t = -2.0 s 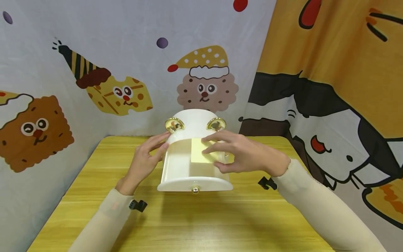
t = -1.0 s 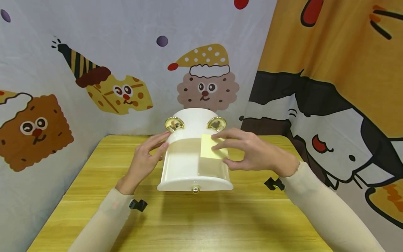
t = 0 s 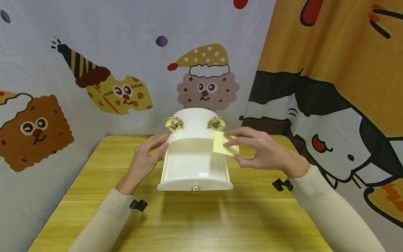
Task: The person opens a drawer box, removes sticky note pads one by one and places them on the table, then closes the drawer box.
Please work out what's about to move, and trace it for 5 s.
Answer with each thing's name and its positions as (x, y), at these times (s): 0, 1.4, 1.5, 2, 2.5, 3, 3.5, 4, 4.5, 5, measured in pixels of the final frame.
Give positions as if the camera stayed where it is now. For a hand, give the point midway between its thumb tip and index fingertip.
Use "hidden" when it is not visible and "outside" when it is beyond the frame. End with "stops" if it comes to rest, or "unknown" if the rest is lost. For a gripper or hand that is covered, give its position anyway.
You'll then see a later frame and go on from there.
pale yellow sticky note pad: (225, 143) (238, 141) (239, 141) (242, 142) (244, 146) (243, 148) (241, 152) (240, 154) (240, 157) (242, 160)
right hand: (232, 153) (244, 150) (245, 150) (249, 150) (249, 151) (247, 153) (246, 155) (245, 158) (245, 160) (246, 163)

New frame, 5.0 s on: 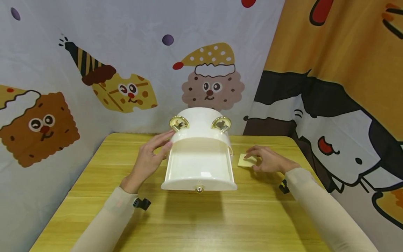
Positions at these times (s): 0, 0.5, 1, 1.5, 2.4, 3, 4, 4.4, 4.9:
pale yellow sticky note pad: (247, 161) (249, 161) (251, 161) (255, 161) stops
right hand: (251, 164) (253, 165) (254, 165) (257, 164) (258, 165) (257, 162) (248, 158) (246, 160) (243, 166)

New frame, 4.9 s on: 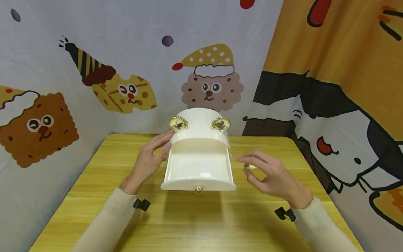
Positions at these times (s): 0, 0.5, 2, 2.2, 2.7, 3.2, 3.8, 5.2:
white drawer with arched front and gold knob: (198, 169) (198, 169) (198, 169) (199, 169) (199, 168) (199, 162) (199, 155) (199, 148)
right hand: (241, 166) (234, 177) (202, 194) (199, 193) (198, 191) (200, 181) (200, 171) (200, 158)

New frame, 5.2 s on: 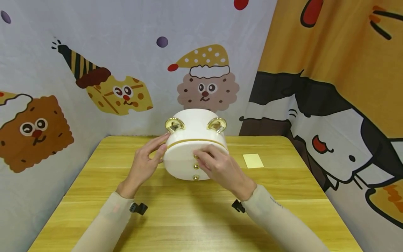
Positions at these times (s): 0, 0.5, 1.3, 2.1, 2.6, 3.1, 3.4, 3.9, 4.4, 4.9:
left hand: (168, 141) (168, 142) (169, 142) (173, 143) (174, 143) (175, 144) (176, 144) (179, 144) stops
right hand: (196, 159) (196, 156) (196, 155) (196, 156) (197, 165) (197, 174) (197, 173) (195, 171) stops

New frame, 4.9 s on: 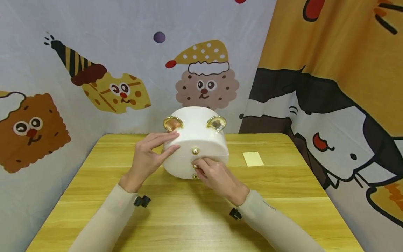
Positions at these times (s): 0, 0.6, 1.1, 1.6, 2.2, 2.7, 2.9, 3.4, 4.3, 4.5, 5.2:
white rectangular drawer with gold knob: (195, 165) (195, 165) (195, 166) (195, 167) (195, 168) (195, 168) (194, 169) (194, 170) (195, 173) (195, 173) (195, 176)
right hand: (195, 168) (195, 169) (193, 172) (193, 173) (195, 176) (195, 178) (195, 179) (194, 182) (196, 188) (195, 190) (196, 194)

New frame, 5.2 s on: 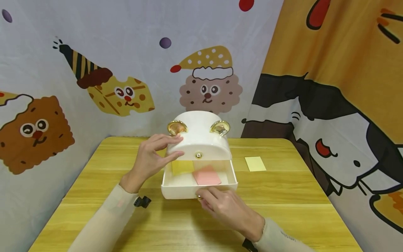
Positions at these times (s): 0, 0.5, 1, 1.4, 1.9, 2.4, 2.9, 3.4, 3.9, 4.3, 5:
right hand: (200, 198) (199, 201) (199, 202) (199, 204) (199, 206) (198, 207) (199, 209) (198, 209) (199, 210) (200, 212) (198, 215)

